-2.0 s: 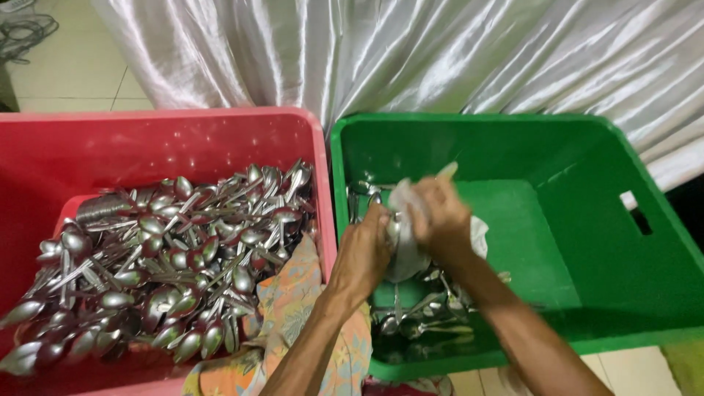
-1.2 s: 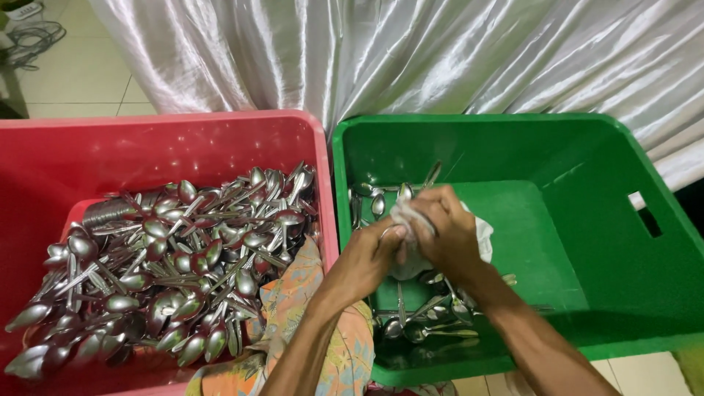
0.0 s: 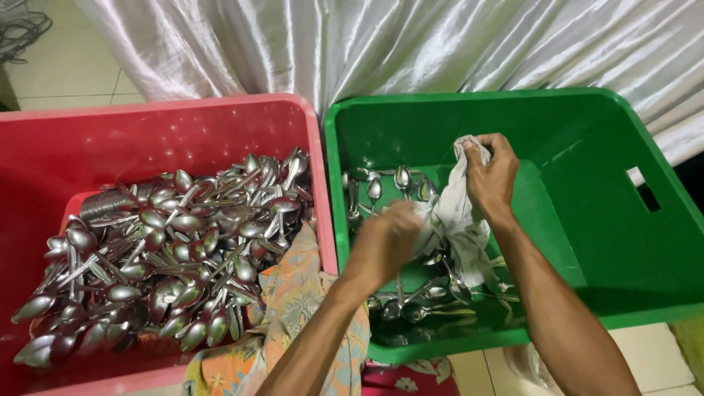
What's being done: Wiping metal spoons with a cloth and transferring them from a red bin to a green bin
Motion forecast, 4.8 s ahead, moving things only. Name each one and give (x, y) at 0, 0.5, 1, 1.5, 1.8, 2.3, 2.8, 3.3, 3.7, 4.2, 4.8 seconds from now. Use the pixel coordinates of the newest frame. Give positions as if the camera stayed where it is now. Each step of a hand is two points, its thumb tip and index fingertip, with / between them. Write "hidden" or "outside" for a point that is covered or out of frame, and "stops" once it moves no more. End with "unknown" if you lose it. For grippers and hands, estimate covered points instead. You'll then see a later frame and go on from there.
white patterned cloth: (455, 215) (459, 198) (471, 196) (472, 198) (470, 201) (461, 198) (437, 208) (388, 208) (411, 205) (387, 209) (396, 210)
metal spoon: hidden hidden hidden (376, 262) (377, 243) (379, 184) (350, 178) (355, 190) (353, 181) (360, 195) (370, 202)
left hand: (414, 227)/(414, 217) (417, 283)/(412, 278) (392, 273)/(385, 274) (393, 268)/(380, 270) (407, 270)/(398, 267) (363, 206)/(370, 197) (340, 200)/(355, 197) (351, 206)/(364, 212) (342, 207)/(364, 205) (354, 205)/(367, 207) (361, 212)/(368, 215)
right hand: (467, 146)/(473, 145) (545, 122)/(554, 122) (527, 123)/(535, 122) (528, 124)/(533, 124) (525, 126)/(531, 125) (521, 133)/(516, 136) (372, 182)/(363, 171) (383, 169)/(377, 159) (424, 144)/(425, 139) (386, 165)/(381, 156) (399, 159)/(395, 152)

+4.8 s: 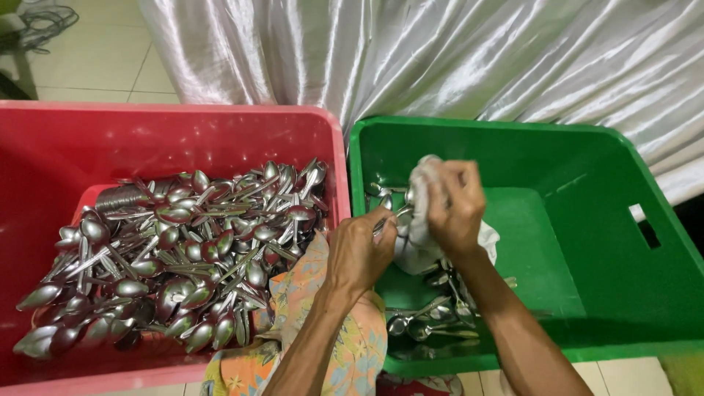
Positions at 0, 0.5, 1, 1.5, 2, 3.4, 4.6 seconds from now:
white patterned cloth: (422, 223) (419, 234) (415, 239) (446, 233) (428, 234) (443, 226) (483, 225)
metal spoon: (398, 213) (345, 185) (365, 189) (418, 199) (413, 201) (401, 187) (223, 199)
left hand: (391, 222)/(396, 226) (347, 193)/(347, 190) (374, 192)/(373, 186) (406, 209)/(409, 212) (406, 225)/(406, 227) (369, 215)/(389, 208) (432, 224)/(423, 228)
right hand: (429, 175)/(426, 168) (407, 195)/(401, 188) (416, 195)/(407, 196) (458, 170)/(454, 173) (432, 172)/(429, 167) (464, 156)/(465, 148) (519, 150)/(524, 148)

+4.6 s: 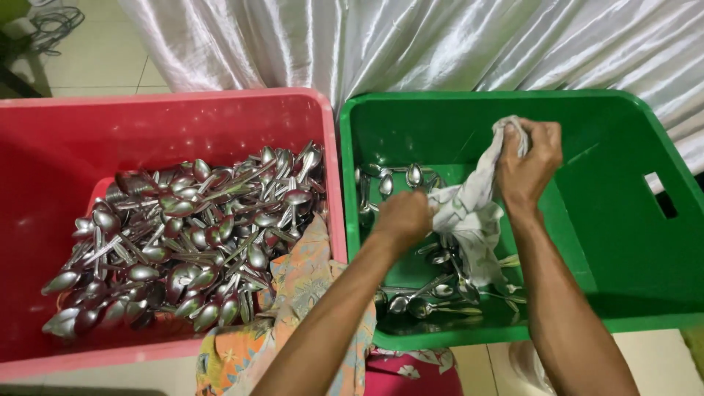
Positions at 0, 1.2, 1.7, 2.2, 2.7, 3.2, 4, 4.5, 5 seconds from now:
white patterned cloth: (473, 206) (466, 202) (469, 204) (479, 202) (393, 199) (394, 205) (393, 205) (389, 208) (405, 210)
metal spoon: hidden hidden (360, 240) (363, 223) (369, 185) (369, 180) (360, 176) (371, 191) (334, 176)
left hand: (425, 206)/(418, 211) (359, 245)/(366, 238) (382, 250)/(380, 247) (422, 215)/(426, 220) (363, 200)/(381, 204) (359, 204)/(373, 214) (355, 194)/(368, 195) (370, 203)/(377, 210) (343, 185)/(348, 175)
right hand: (510, 126)/(515, 123) (506, 131)/(507, 127) (507, 132)/(508, 127) (511, 131)/(515, 124) (395, 172)/(390, 161) (385, 188)/(375, 177) (407, 173)/(400, 161) (399, 182)/(391, 177) (425, 169)/(419, 159)

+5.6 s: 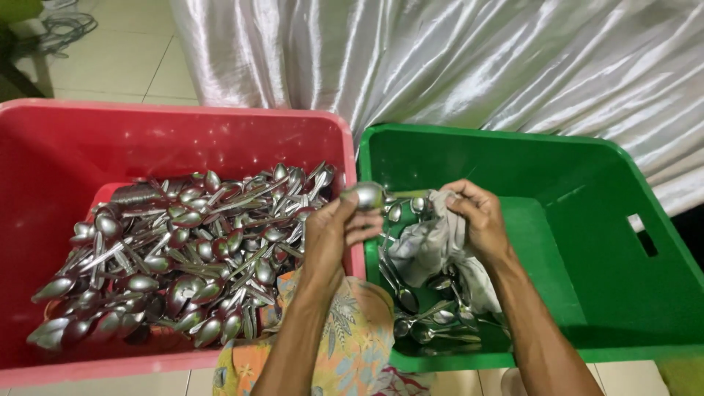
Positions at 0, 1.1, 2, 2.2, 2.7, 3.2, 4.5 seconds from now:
white patterned cloth: (440, 244) (430, 233) (426, 240) (467, 245) (435, 242) (451, 243) (458, 235)
metal spoon: (396, 195) (409, 221) (389, 189) (416, 212) (374, 185) hidden hidden
left hand: (354, 199)/(367, 200) (404, 250)/(404, 259) (384, 233)/(390, 224) (387, 238)/(395, 235) (357, 218)/(364, 216) (442, 300)/(438, 298) (424, 226)/(426, 200)
right hand: (449, 204)/(439, 193) (444, 186)/(442, 180) (445, 192)/(447, 186) (420, 216)/(414, 215) (458, 188)/(458, 179) (481, 183)/(484, 177) (493, 181)/(494, 172)

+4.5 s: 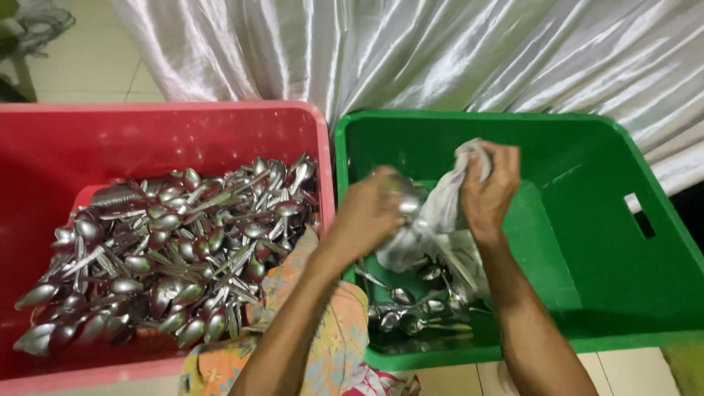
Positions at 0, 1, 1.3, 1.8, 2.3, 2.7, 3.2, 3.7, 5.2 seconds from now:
white patterned cloth: (440, 217) (390, 222) (391, 224) (413, 219) (395, 220) (412, 223) (416, 232) (414, 219) (417, 222)
metal spoon: (400, 200) (374, 196) (373, 197) (382, 192) (379, 201) (346, 172) (372, 179) (384, 179) (417, 170)
left hand: (402, 209)/(405, 181) (364, 204)/(374, 211) (363, 206)/(375, 210) (365, 206)/(371, 187) (369, 209)/(379, 205) (347, 186)/(353, 174) (333, 172)/(344, 173) (354, 194)/(367, 194) (363, 187)/(373, 196)
right hand: (476, 157)/(477, 148) (394, 181)/(393, 180) (394, 176)/(394, 176) (437, 158)/(441, 153) (399, 178)/(399, 171) (416, 176)/(417, 166) (405, 200)/(402, 192) (435, 169)/(440, 163) (446, 164)/(452, 155)

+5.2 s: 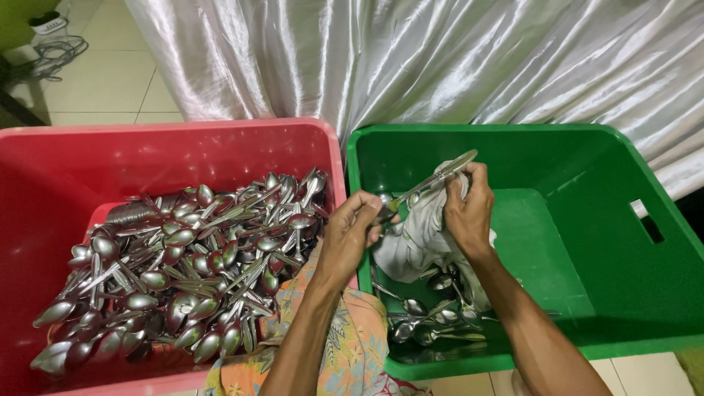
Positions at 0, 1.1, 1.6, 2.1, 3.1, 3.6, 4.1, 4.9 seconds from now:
white patterned cloth: (427, 235) (411, 229) (430, 236) (415, 239) (417, 237) (425, 230) (429, 224) (395, 230)
metal spoon: (425, 185) (398, 210) (386, 180) (358, 173) (248, 212) (191, 232) stops
metal spoon: hidden hidden hidden hidden hidden hidden (373, 286) (379, 211)
left hand: (376, 202)/(385, 211) (390, 229)/(397, 232) (374, 208)/(389, 201) (347, 187)/(367, 223) (420, 304)/(417, 303) (381, 257)/(371, 258) (390, 288)/(381, 286) (370, 216)/(379, 220)
right hand: (452, 178)/(457, 169) (415, 189)/(418, 184) (445, 180)/(453, 176) (420, 193)/(426, 186) (427, 189)/(433, 183) (433, 184)/(439, 180) (439, 173)/(446, 168) (404, 189)/(397, 179)

